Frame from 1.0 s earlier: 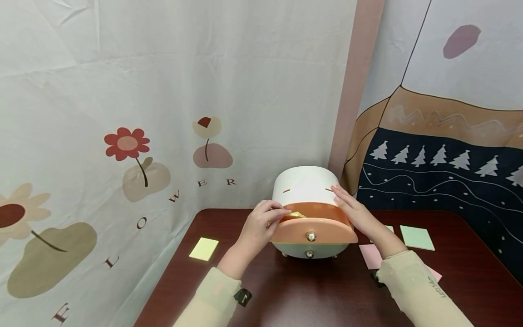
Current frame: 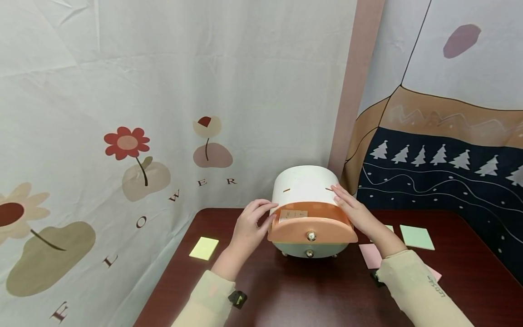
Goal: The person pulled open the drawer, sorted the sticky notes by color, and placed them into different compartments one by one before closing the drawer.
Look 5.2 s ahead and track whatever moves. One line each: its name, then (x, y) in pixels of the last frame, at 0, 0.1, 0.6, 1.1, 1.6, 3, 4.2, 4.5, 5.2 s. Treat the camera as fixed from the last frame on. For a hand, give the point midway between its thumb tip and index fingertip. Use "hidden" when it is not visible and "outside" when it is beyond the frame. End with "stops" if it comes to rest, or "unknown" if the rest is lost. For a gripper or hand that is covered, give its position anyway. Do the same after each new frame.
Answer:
left hand: (270, 212) (268, 211) (254, 210) (239, 216) (222, 225) (196, 247) (196, 254) (197, 253) (200, 251)

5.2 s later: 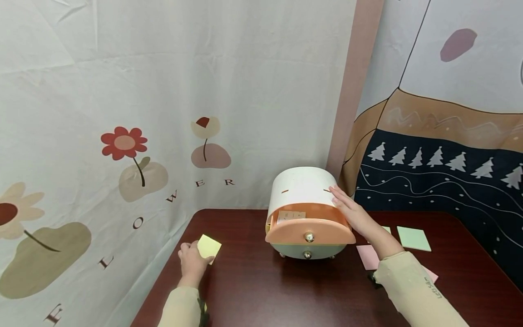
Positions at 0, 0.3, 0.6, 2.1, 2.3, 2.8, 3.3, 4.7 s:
yellow sticky note pad: (208, 248) (210, 247) (212, 246) (217, 247) (217, 247) (219, 243) (225, 235) (242, 218)
left hand: (197, 252) (198, 248) (198, 244) (206, 249) (207, 249) (209, 245) (213, 240) (227, 225)

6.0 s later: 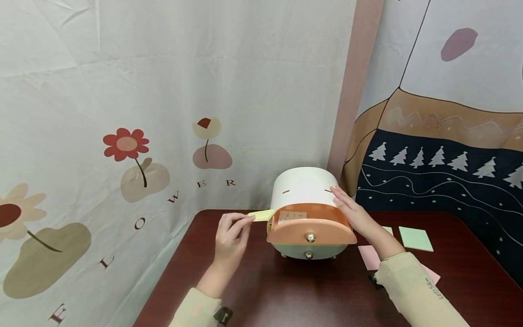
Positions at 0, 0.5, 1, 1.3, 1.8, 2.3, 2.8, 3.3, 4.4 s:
yellow sticky note pad: (261, 215) (273, 214) (283, 215) (288, 216) (294, 215) stops
left hand: (245, 219) (256, 218) (264, 217) (270, 217) (277, 215) stops

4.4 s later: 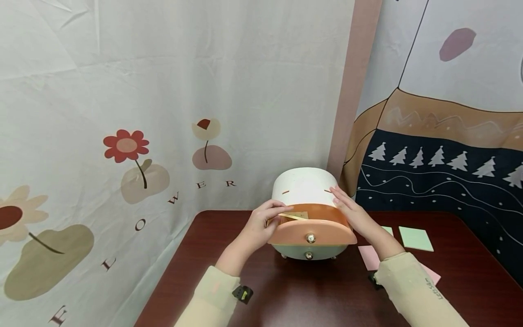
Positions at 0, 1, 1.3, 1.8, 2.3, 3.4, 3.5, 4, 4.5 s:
left hand: (280, 215) (275, 213) (274, 215) (280, 230) (298, 245) (311, 240) (310, 238) (310, 233) (310, 230)

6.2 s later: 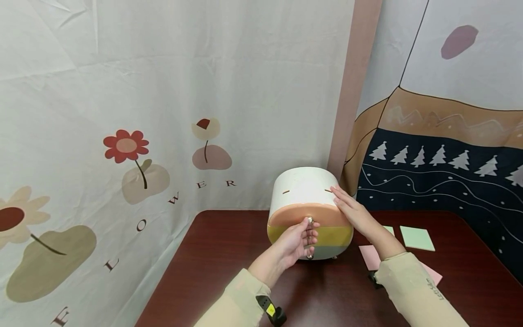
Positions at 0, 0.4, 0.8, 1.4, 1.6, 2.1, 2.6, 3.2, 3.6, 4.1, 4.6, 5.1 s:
yellow drawer with metal knob: (321, 237) (321, 237) (321, 237) (321, 237) (321, 237) (321, 237) (321, 237) (321, 237) (321, 237) (306, 237) (307, 239) (308, 242)
left hand: (308, 222) (314, 228) (310, 242) (277, 210) (275, 206) (279, 197) (284, 199) unknown

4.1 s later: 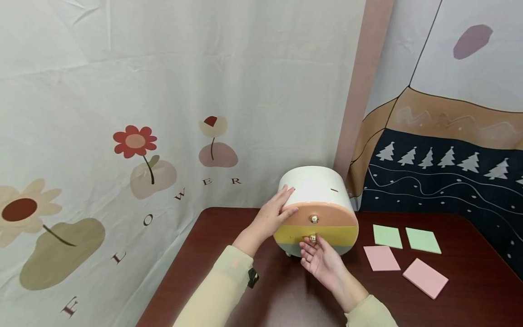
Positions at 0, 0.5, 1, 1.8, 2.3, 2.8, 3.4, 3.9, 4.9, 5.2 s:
yellow drawer with metal knob: (315, 235) (315, 238) (316, 241) (317, 245) (317, 250) (317, 252) stops
right hand: (305, 237) (305, 240) (307, 244) (308, 250) (308, 257) (307, 260) (307, 262) (306, 263) (337, 286) (353, 280)

